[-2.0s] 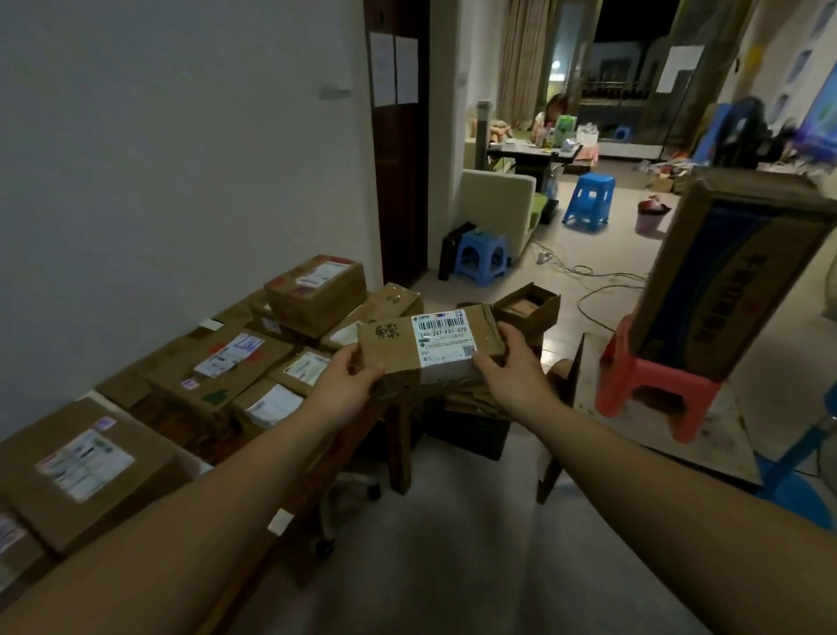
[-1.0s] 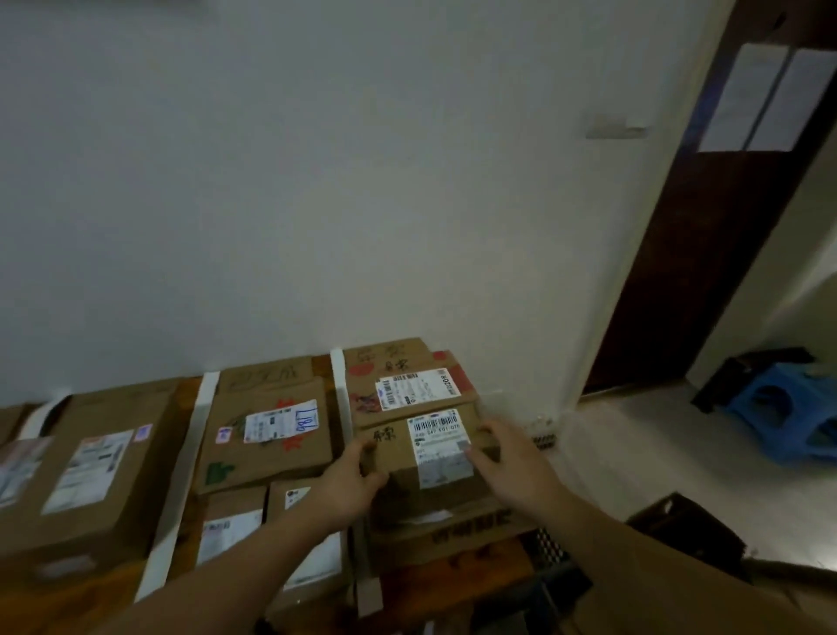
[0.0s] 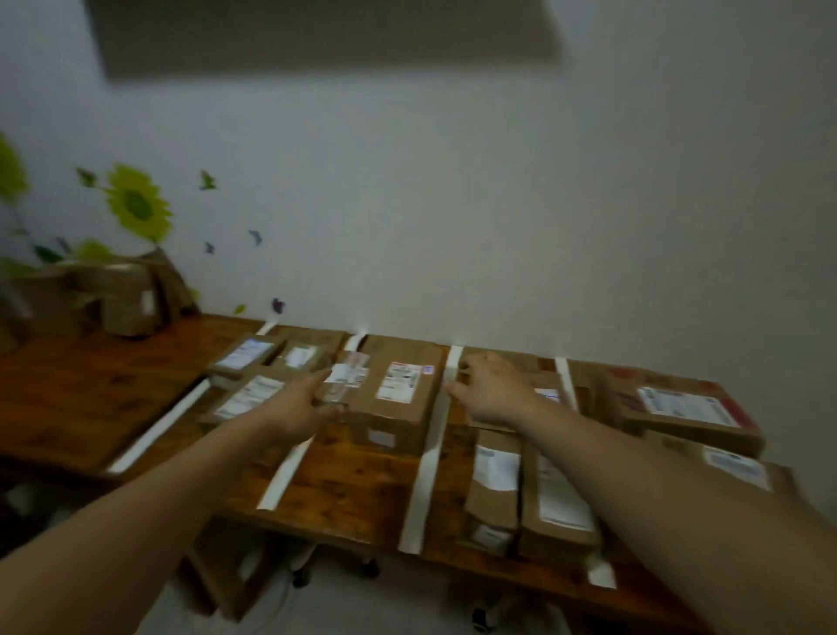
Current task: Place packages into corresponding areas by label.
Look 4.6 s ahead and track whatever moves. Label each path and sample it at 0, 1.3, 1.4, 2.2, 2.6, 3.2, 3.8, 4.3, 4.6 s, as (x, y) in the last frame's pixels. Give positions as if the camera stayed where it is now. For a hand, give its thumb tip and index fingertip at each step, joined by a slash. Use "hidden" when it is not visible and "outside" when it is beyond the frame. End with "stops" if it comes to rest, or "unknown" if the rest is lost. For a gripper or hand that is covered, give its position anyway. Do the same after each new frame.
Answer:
tape-wrapped parcel with yellowish label: (128, 299) (128, 299) (128, 299) (124, 299) (90, 315) (29, 305) outside (75, 357) (107, 367)
left hand: (346, 401)/(338, 363) outside outside (110, 267)/(115, 268) (68, 292)/(78, 300) outside/(7, 300) outside (40, 349)/(80, 325) (93, 359)/(122, 343)
right hand: (442, 378)/(460, 363) (43, 277)/(71, 252) (45, 274)/(72, 250) (113, 275)/(135, 270) (78, 292)/(114, 288) outside/(37, 295) outside (42, 342)/(94, 332) (36, 379)/(105, 353)

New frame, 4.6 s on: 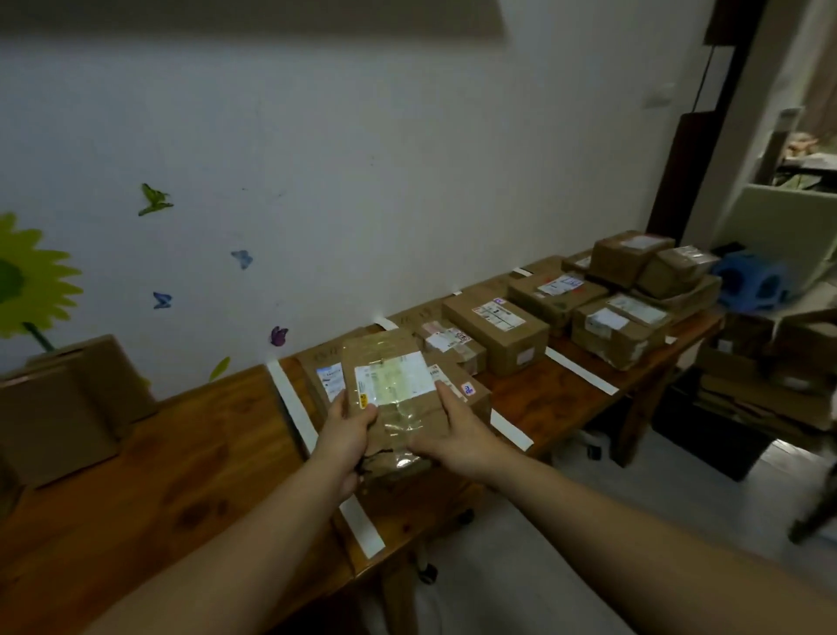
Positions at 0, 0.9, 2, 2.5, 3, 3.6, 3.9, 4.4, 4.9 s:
tape-wrapped parcel with yellowish label: (395, 403) (390, 444) hidden hidden hidden (392, 449) stops
deep cardboard box with red-marked label and sticker: outside outside outside outside outside outside (42, 460) (453, 374) (570, 341)
left hand: (375, 406)/(359, 385) (386, 460)/(371, 440) outside outside outside outside outside (416, 403)/(411, 364) (528, 346)/(531, 332)
right hand: (399, 437)/(421, 374) (405, 485)/(401, 442) outside outside outside outside (46, 533)/(78, 488) (469, 415)/(500, 379) (573, 353)/(603, 340)

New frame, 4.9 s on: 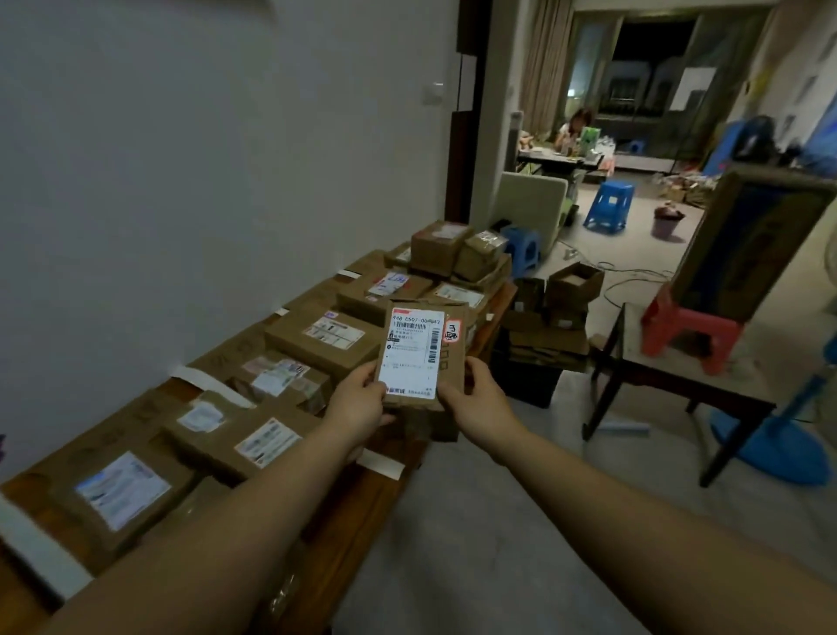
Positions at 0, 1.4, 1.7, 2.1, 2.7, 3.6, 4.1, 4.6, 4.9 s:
left hand: (382, 380)/(380, 360) (427, 351)/(390, 350) (360, 369)/(314, 370) outside unknown
right hand: (431, 377)/(454, 352) (431, 338)/(413, 322) (380, 348)/(356, 335) (139, 542)/(94, 505) outside outside outside outside outside

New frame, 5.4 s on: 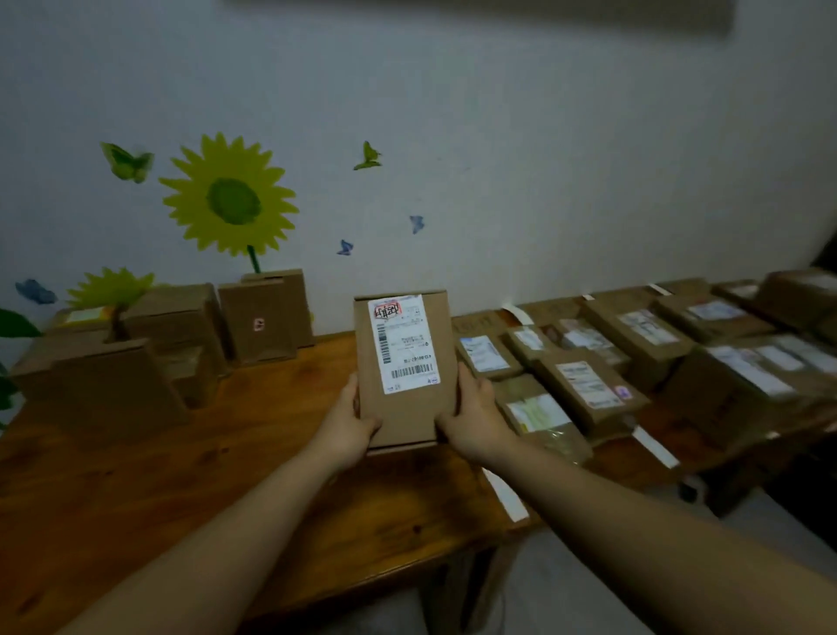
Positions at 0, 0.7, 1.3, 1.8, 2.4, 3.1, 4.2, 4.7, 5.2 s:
flat cardboard box with red stamp at label top: (405, 371) (549, 417) (535, 406) stops
flat cardboard box with handwriting below label: (296, 304) (296, 304) (296, 304) (296, 304) (296, 304) (262, 317) (267, 256) (312, 248) (461, 371)
flat cardboard box with red stamp and small sticker: (258, 321) (258, 321) (258, 321) (258, 321) (261, 321) hidden (287, 372) stops
left hand: (382, 416)/(364, 361) (580, 459)/(548, 420) (509, 422)/(479, 394) (261, 371)/(235, 342) (242, 301)/(224, 274) (237, 308)/(243, 291) (229, 307)/(191, 253) (274, 299)/(249, 242) (457, 410)/(447, 365)
right hand: (440, 408)/(453, 353) (597, 450)/(588, 415) (539, 409)/(533, 379) (329, 362)/(337, 331) (268, 295)/(275, 273) (272, 302)/(272, 294) (286, 291)/(307, 228) (344, 278)/(365, 224) (486, 397)/(489, 370)

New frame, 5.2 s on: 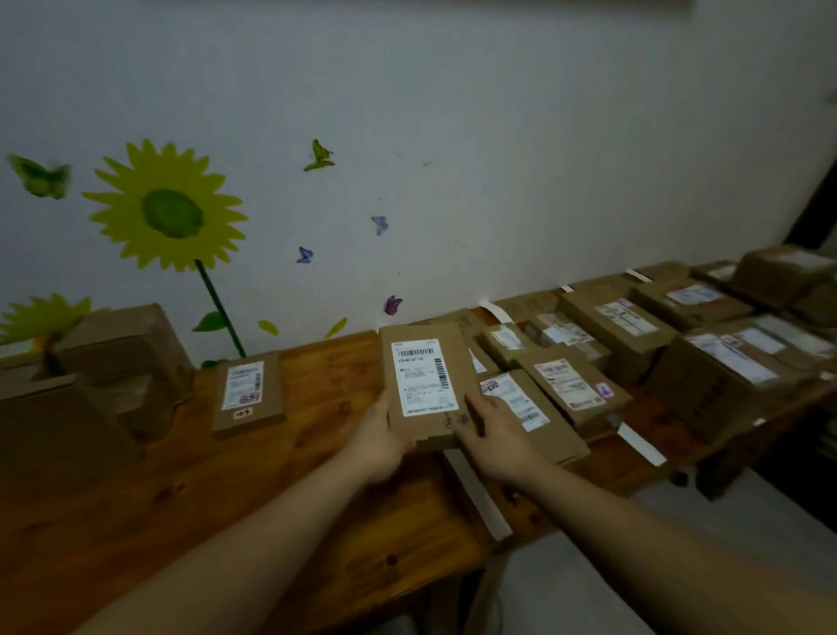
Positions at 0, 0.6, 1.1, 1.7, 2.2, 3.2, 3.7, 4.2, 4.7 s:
flat cardboard box with handwriting below label: (429, 384) (567, 379) (582, 375) stops
flat cardboard box with red stamp and small sticker: (249, 391) (249, 391) (249, 391) (249, 391) (246, 390) (225, 349) (273, 380) (497, 380) (527, 415)
left hand: (421, 432)/(410, 381) (589, 411)/(567, 380) (545, 394)/(519, 366) (262, 416)/(227, 390) (209, 426)/(187, 410) (178, 394)/(164, 368) (199, 395)/(202, 382) (483, 413)/(464, 392) (533, 446)/(507, 420)
right hand: (454, 414)/(457, 382) (613, 392)/(601, 372) (577, 361)/(570, 344) (319, 387)/(326, 355) (258, 415)/(268, 397) (249, 378)/(260, 352) (305, 382)/(311, 377) (537, 390)/(533, 375) (567, 429)/(562, 419)

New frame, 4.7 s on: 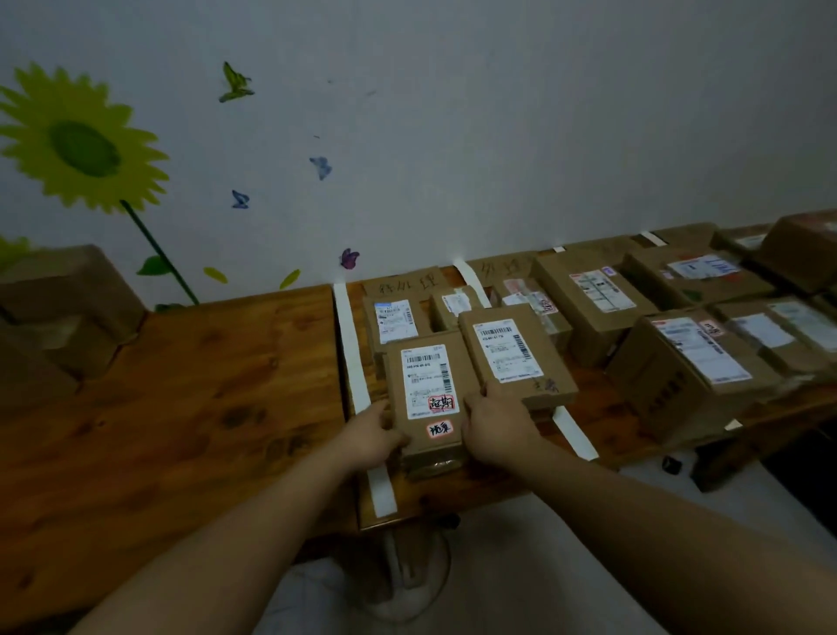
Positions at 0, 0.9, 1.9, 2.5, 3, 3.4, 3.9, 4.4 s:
flat cardboard box with handwriting above label: outside outside outside outside outside (275, 366) (741, 417) outside
left hand: (411, 430)/(399, 397) outside outside outside outside (206, 441)/(206, 341) (656, 469)/(649, 368) outside
right hand: (456, 415)/(461, 403) outside outside outside outside (230, 503)/(314, 349) (745, 534)/outside outside

